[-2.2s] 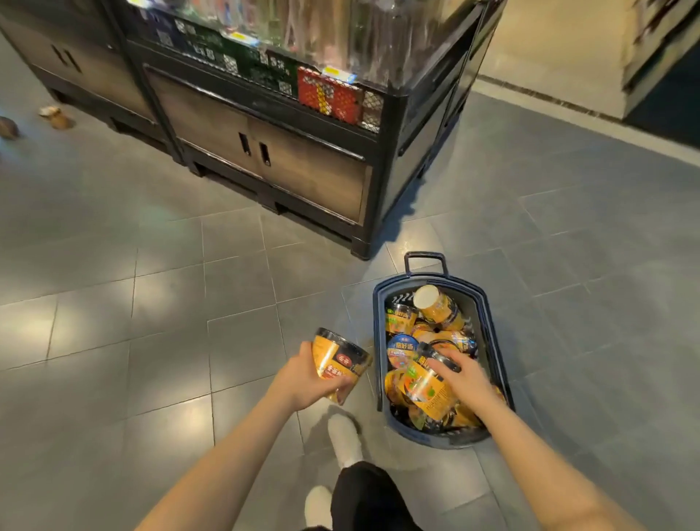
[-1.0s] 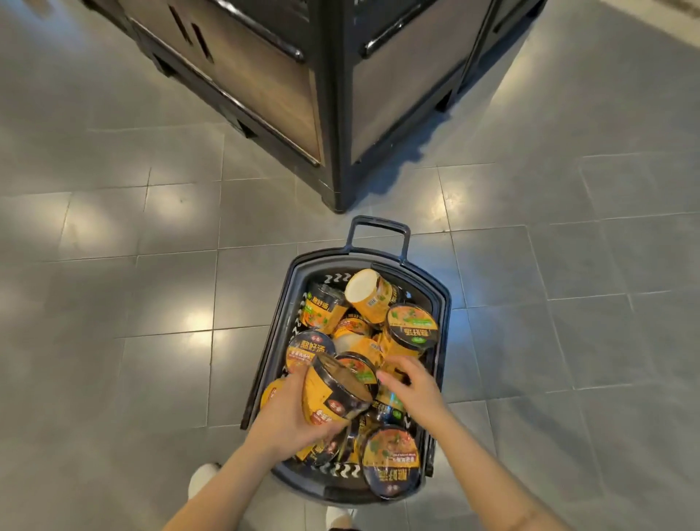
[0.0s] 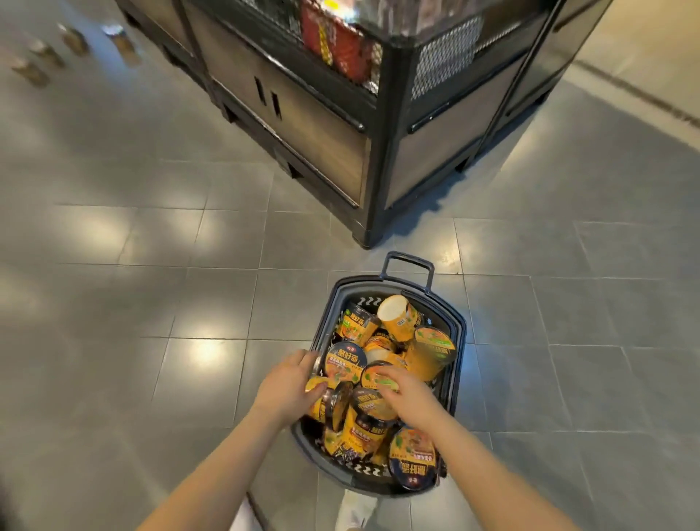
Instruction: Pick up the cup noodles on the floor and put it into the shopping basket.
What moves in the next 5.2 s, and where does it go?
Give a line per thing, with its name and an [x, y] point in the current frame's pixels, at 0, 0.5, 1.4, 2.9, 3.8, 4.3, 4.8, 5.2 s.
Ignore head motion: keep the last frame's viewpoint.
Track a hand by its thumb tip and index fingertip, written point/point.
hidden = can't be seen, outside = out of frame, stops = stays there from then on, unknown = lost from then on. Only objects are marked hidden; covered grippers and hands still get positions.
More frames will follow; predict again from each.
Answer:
yellow noodle cup with black lid: [30, 72] [30, 72] [30, 72] [30, 72] [30, 72] [30, 72] [30, 72] [16, 58]
left hand: [328, 379]/[319, 349] [42, 312]/[34, 276] outside outside outside outside [24, 62]/[19, 57] [10, 45]/[8, 46]
right hand: [377, 385]/[373, 368] [138, 285]/[147, 264] outside outside outside outside [29, 47]/[30, 39] [21, 36]/[31, 36]

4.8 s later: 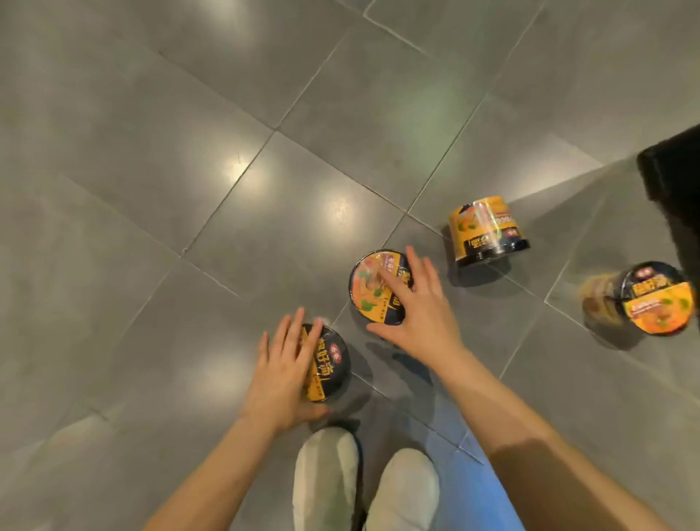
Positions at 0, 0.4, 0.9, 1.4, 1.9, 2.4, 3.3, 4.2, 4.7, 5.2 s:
yellow noodle cup with black lid: [320, 363] [314, 351] hidden hidden hidden hidden hidden hidden hidden hidden
yellow noodle cup with black lid: [382, 288] [402, 299] hidden hidden hidden hidden hidden hidden hidden hidden
left hand: [337, 418]/[318, 321] [331, 394]/[310, 306] unknown
right hand: [368, 328]/[380, 267] [378, 324]/[393, 275] unknown

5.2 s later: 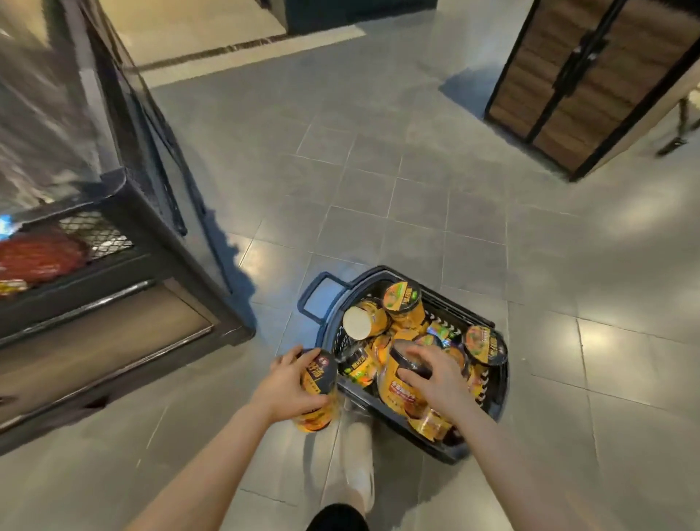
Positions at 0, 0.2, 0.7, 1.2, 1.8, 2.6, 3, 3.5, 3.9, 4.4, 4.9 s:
yellow noodle cup with black lid: [317, 389] [326, 353] [358, 332] [462, 311] [448, 320] [511, 338] hidden hidden hidden hidden hidden
yellow noodle cup with black lid: [406, 378] [391, 346] [388, 340] [388, 335] [388, 335] [388, 335] hidden hidden hidden hidden hidden
left hand: [331, 400]/[318, 349] [336, 365]/[320, 328] [369, 343]/[347, 316] [484, 332]/[433, 288] [412, 346]/[390, 330] [365, 444]/[307, 434] outside unknown
right hand: [396, 372]/[399, 350] [383, 341]/[384, 323] [388, 324]/[384, 318] [461, 311]/[452, 304] [453, 310]/[440, 299] [375, 347]/[348, 338] outside unknown

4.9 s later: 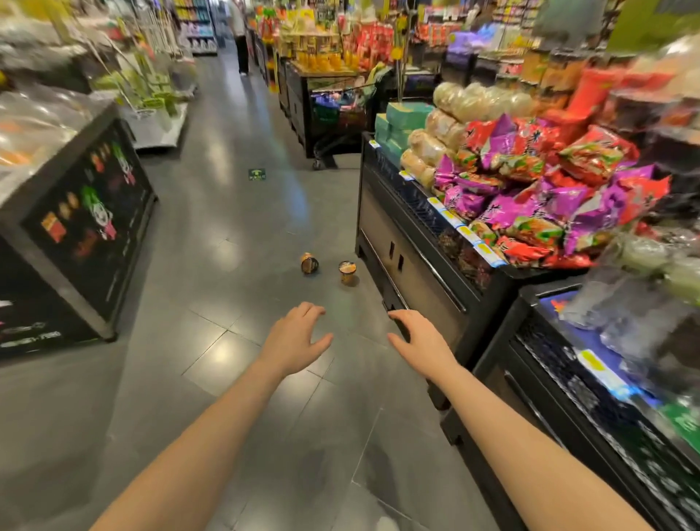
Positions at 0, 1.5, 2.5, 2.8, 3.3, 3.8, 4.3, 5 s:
yellow noodle cup with black lid: [310, 263] [310, 263] [310, 263] [311, 262] [313, 214] [309, 187] [311, 204] [314, 297]
yellow noodle cup with black lid: [348, 272] [348, 272] [348, 272] [346, 269] [338, 220] [319, 197] [304, 226] [281, 327]
left hand: [334, 332]/[324, 312] [297, 183]/[297, 180] [314, 256]/[312, 253] [314, 258]/[313, 258] [315, 202]/[316, 210] [311, 173]/[317, 182] [312, 189]/[325, 200] [318, 283]/[333, 295]
right hand: [388, 334]/[388, 313] [328, 193]/[333, 189] [335, 267]/[345, 258] [336, 270]/[345, 263] [332, 215]/[342, 214] [312, 185]/[329, 193] [299, 213]/[317, 218] [282, 307]/[301, 324]

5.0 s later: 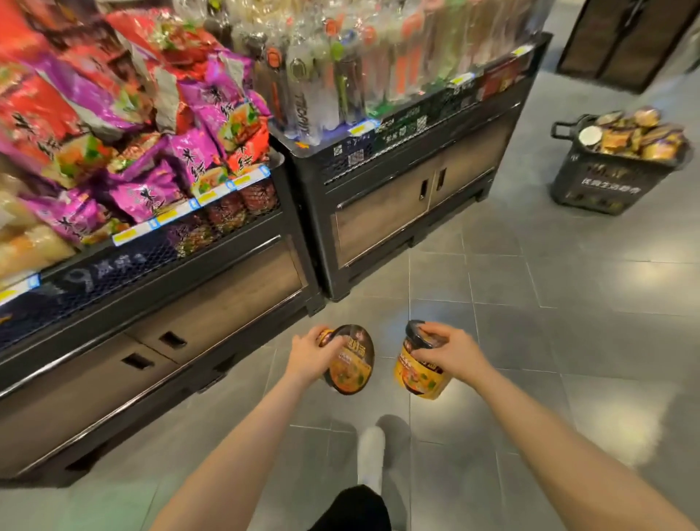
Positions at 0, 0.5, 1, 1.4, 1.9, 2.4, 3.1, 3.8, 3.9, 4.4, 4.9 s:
yellow noodle cup with black lid: [346, 358] [406, 271] [516, 215] [573, 185] [608, 144] [676, 118] [673, 118] [637, 143] stops
yellow noodle cup with black lid: [423, 360] [475, 286] [582, 229] [630, 198] [663, 157] outside outside [678, 109] [674, 110] [631, 108] [594, 134]
left hand: [345, 336]/[331, 335] [414, 248]/[396, 249] [533, 192]/[505, 197] [592, 163]/[560, 170] [628, 123]/[600, 132] [699, 96]/[663, 108] [686, 100]/[658, 111] [654, 139]/[621, 136] [654, 144]/[623, 137] [615, 134]/[596, 143] [603, 141]/[586, 142]
right hand: [412, 357]/[416, 329] [468, 278]/[474, 262] [584, 213]/[577, 213] [629, 186]/[629, 179] [662, 145]/[666, 141] outside outside [681, 101]/[672, 100] [677, 103]/[667, 102] [638, 101]/[623, 101] [600, 125]/[589, 124]

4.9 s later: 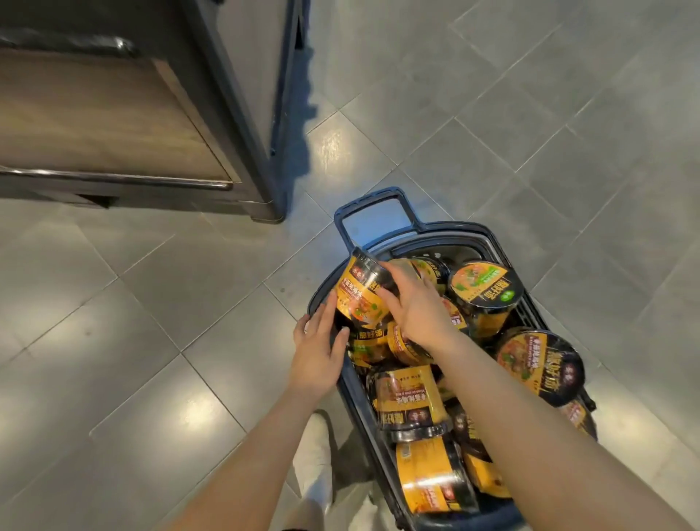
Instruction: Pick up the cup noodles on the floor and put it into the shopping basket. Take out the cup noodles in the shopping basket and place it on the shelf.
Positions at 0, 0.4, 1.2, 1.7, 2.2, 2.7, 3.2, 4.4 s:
black shopping basket: [448, 378] [448, 378] [448, 378] [448, 378] [448, 378] [453, 419] outside outside
yellow noodle cup with red label: [481, 451] [481, 451] [481, 451] [481, 451] [481, 451] [526, 530] outside outside
yellow noodle cup with green label: [485, 296] [485, 296] [485, 296] [485, 296] [485, 296] [503, 324] [462, 407] hidden
yellow noodle cup with black lid: [538, 367] [538, 367] [538, 367] [538, 367] [538, 367] [564, 406] outside hidden
yellow noodle cup with black lid: [410, 342] [410, 342] [410, 342] [410, 342] [410, 342] [428, 355] [315, 514] outside
yellow noodle cup with black lid: [409, 402] [409, 402] [409, 402] [409, 402] [409, 402] [396, 448] outside outside
yellow noodle cup with black lid: [364, 290] [370, 287] [370, 287] [370, 287] [370, 287] [358, 321] outside hidden
left hand: [343, 324]/[330, 291] [348, 353]/[324, 321] [412, 420]/[377, 394] [404, 429]/[366, 398] [398, 402]/[330, 384] [407, 466]/[318, 451] outside unknown
right hand: [381, 286]/[382, 258] [447, 311]/[446, 278] [540, 345]/[522, 327] [526, 360]/[520, 322] [516, 351]/[531, 304] [544, 385]/[555, 321] [560, 484]/[541, 330] outside

